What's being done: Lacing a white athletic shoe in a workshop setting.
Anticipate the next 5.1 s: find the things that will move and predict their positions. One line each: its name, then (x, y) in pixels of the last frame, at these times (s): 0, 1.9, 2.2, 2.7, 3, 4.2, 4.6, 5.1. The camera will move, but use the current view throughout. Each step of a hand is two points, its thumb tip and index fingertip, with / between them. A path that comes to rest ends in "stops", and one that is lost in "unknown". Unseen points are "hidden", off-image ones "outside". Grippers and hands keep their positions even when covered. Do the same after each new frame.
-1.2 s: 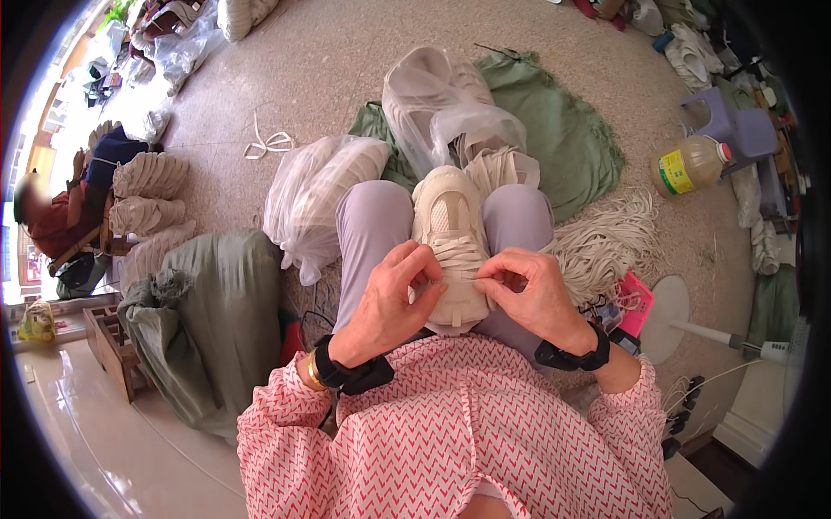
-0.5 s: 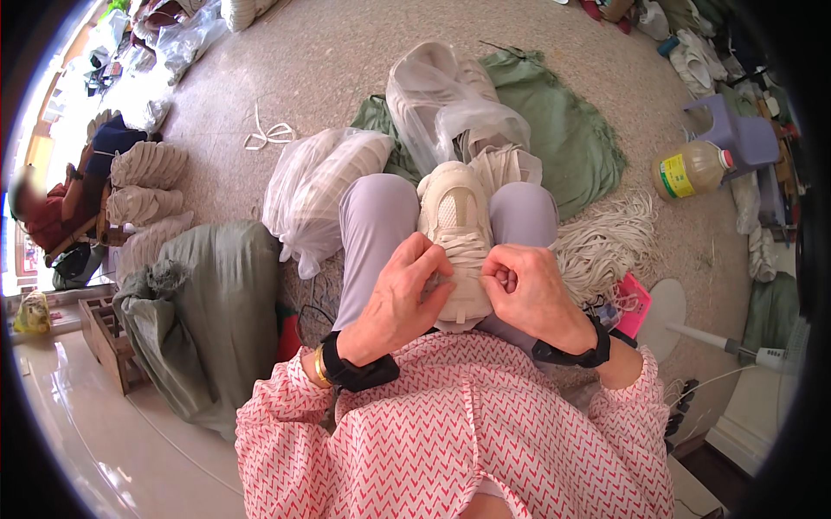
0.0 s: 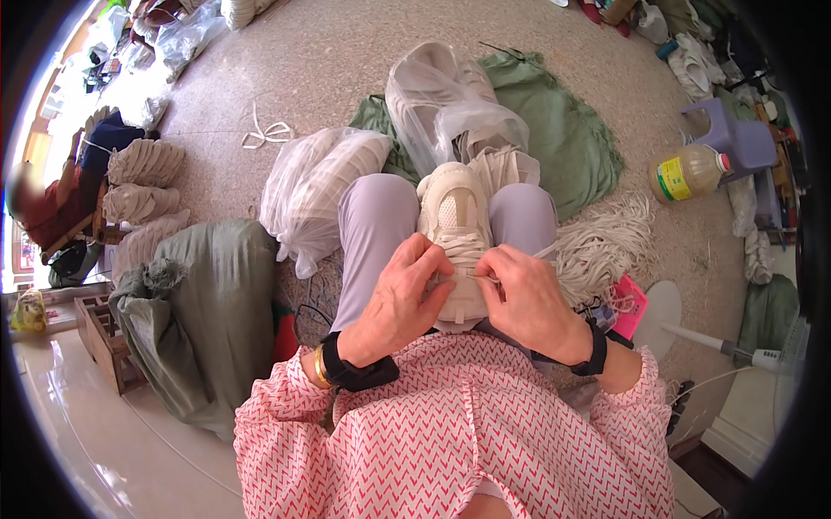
white flat shoelace: (462, 257) (453, 268) (436, 271) (449, 271) (456, 271) (453, 270) stops
left hand: (448, 282)/(445, 270) (380, 271)/(372, 268) (247, 268)/(239, 267) (284, 271)/(277, 256) (396, 297)/(397, 277) (256, 275)/(249, 274) (199, 264)/(192, 263) (186, 267)/(179, 266)
right hand: (483, 278)/(488, 274) (493, 269)/(502, 262) (490, 284)/(496, 264) (509, 279)/(507, 265) (510, 286)/(508, 269) (637, 265)/(632, 255) (649, 261)/(644, 253) (651, 262)/(647, 255)

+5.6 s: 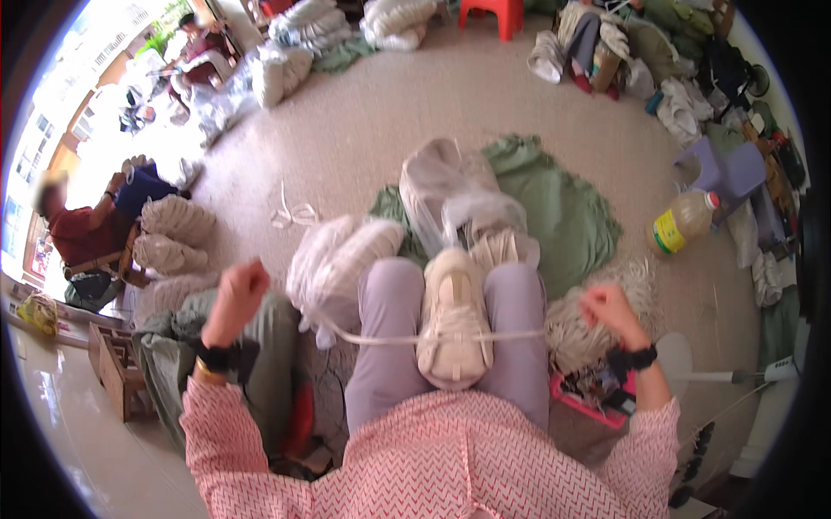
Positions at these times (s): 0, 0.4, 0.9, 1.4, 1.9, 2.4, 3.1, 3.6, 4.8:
white flat shoelace: (453, 336) (455, 331) (454, 322) (454, 323) (456, 324) (456, 324) (454, 321) stops
left hand: (255, 278)/(253, 276) (334, 354)/(333, 351) (405, 340)/(402, 338) (407, 339)/(404, 338) (421, 334)/(414, 334) (421, 339)/(418, 337) (426, 338)/(413, 335) (427, 339)/(419, 333) (426, 347)/(423, 339)
right hand: (588, 292)/(586, 304) (559, 323)/(548, 320) (497, 328)/(489, 317) (494, 331)/(492, 321) (489, 332)/(499, 324) (491, 333)/(501, 327) (486, 349)/(493, 330) (493, 343)/(490, 330) (441, 348)/(445, 342)

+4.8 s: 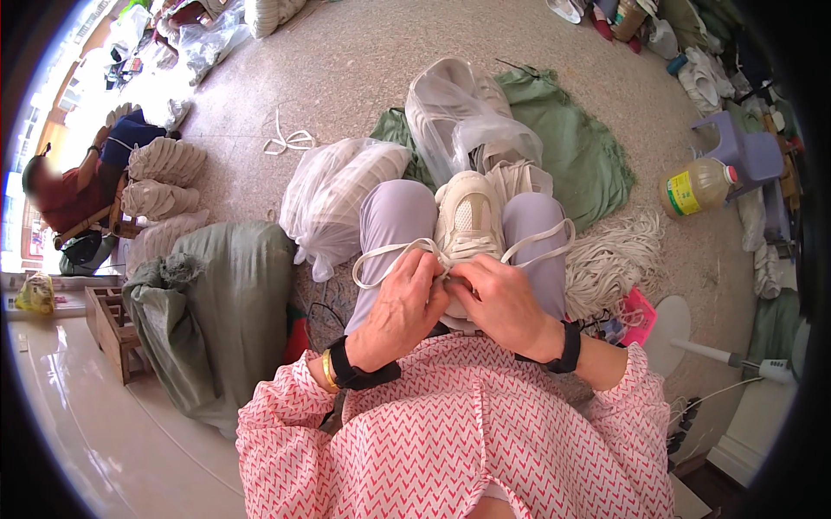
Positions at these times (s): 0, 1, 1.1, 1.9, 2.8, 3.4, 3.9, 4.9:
white flat shoelace: (467, 250) (486, 270) (486, 270) (474, 276) (477, 278) (476, 278) (470, 283) (469, 281)
left hand: (438, 284)/(435, 274) (467, 288)/(463, 282) (459, 286)/(454, 281) (421, 273)/(417, 268) (443, 299)/(433, 288) (394, 315)/(380, 314) (346, 325)/(338, 313) (343, 314)/(332, 311)
right hand: (455, 285)/(459, 279) (537, 276)/(539, 287) (547, 276)/(550, 288) (526, 293)/(525, 283) (571, 294)/(569, 280) (519, 293)/(517, 274) (517, 297)/(518, 285) (502, 306)/(509, 298)

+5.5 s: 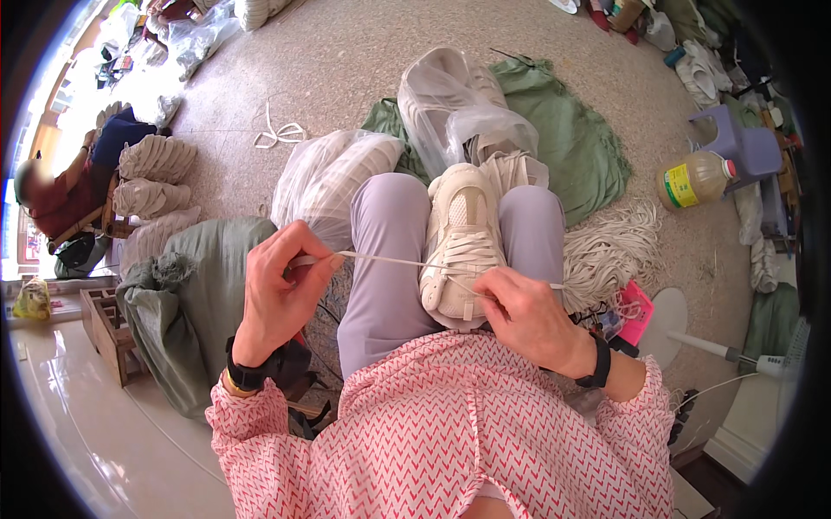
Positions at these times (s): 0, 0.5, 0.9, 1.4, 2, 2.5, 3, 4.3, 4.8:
left hand: (333, 259)/(318, 262) (335, 261)/(321, 265) (333, 298)/(320, 297) (338, 308)/(325, 306) (336, 310)/(324, 307) (311, 298)/(304, 296) (263, 284)/(254, 283) (236, 171)/(231, 177) (391, 309)/(382, 306)
right hand: (483, 299)/(487, 292) (493, 297)/(476, 273) (521, 301)/(515, 283) (499, 289)/(501, 284) (529, 289)/(523, 277) (604, 286)/(603, 278) (634, 285)/(634, 281) (609, 217)/(609, 224) (527, 291)/(527, 293)

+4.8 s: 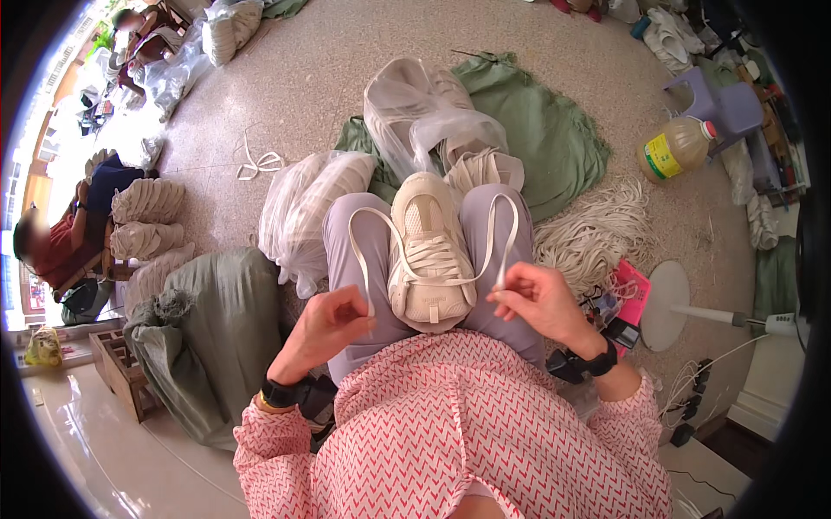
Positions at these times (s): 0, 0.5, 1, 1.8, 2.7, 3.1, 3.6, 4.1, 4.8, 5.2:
left hand: (370, 320)/(361, 318) (386, 288)/(377, 291) (384, 288)/(373, 287) (396, 287)/(386, 286) (399, 284)/(389, 282) (402, 292)/(395, 285) (405, 299)/(396, 286) (400, 295)/(395, 286) (433, 310)/(430, 289) (390, 299)/(388, 306)
right hand: (500, 288)/(501, 289) (482, 266)/(481, 264) (476, 276)/(476, 268) (483, 274)/(483, 266) (476, 290)/(476, 272) (479, 292)/(469, 273) (443, 306)/(444, 298) (417, 294)/(425, 289) (436, 331)/(445, 325) (517, 292)/(525, 300)

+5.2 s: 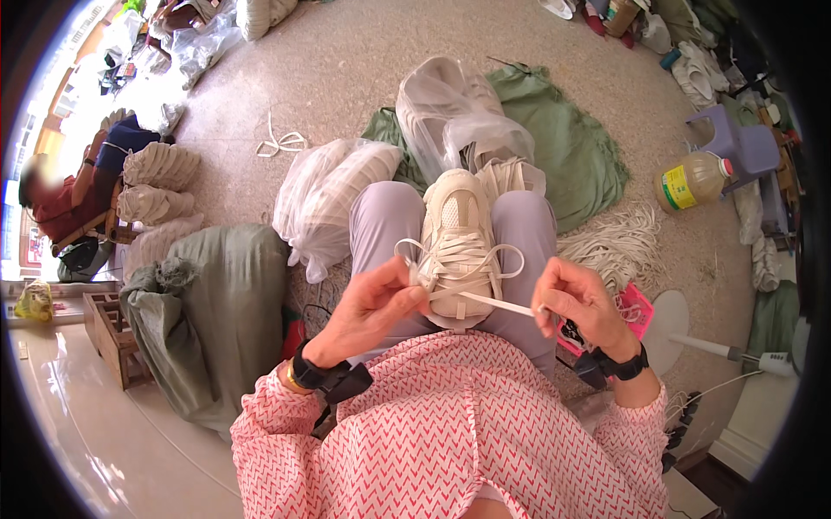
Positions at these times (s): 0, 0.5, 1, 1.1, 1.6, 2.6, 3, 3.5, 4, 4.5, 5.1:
white flat shoelace: (460, 274) (459, 281) (460, 278) (461, 279) (465, 281) (464, 282) (463, 284) (464, 284) (462, 283) (462, 287) (467, 258)
left hand: (418, 290)/(415, 298) (380, 302)/(366, 289) (416, 277)/(411, 268) (420, 284)/(417, 276) (434, 298)/(433, 296) (429, 294)/(416, 275) (420, 303)/(404, 298) (407, 306)/(393, 301) (373, 300)/(364, 296) (316, 302)/(310, 299) (373, 232)/(364, 240)
right hand: (547, 297)/(552, 306) (548, 299)/(551, 287) (506, 292)/(506, 275) (507, 299)/(507, 282) (505, 298)/(507, 281) (521, 306)/(526, 306) (526, 307)/(534, 304) (532, 303)/(535, 297) (575, 287)/(570, 276) (592, 289)/(586, 283) (584, 227)/(566, 232)

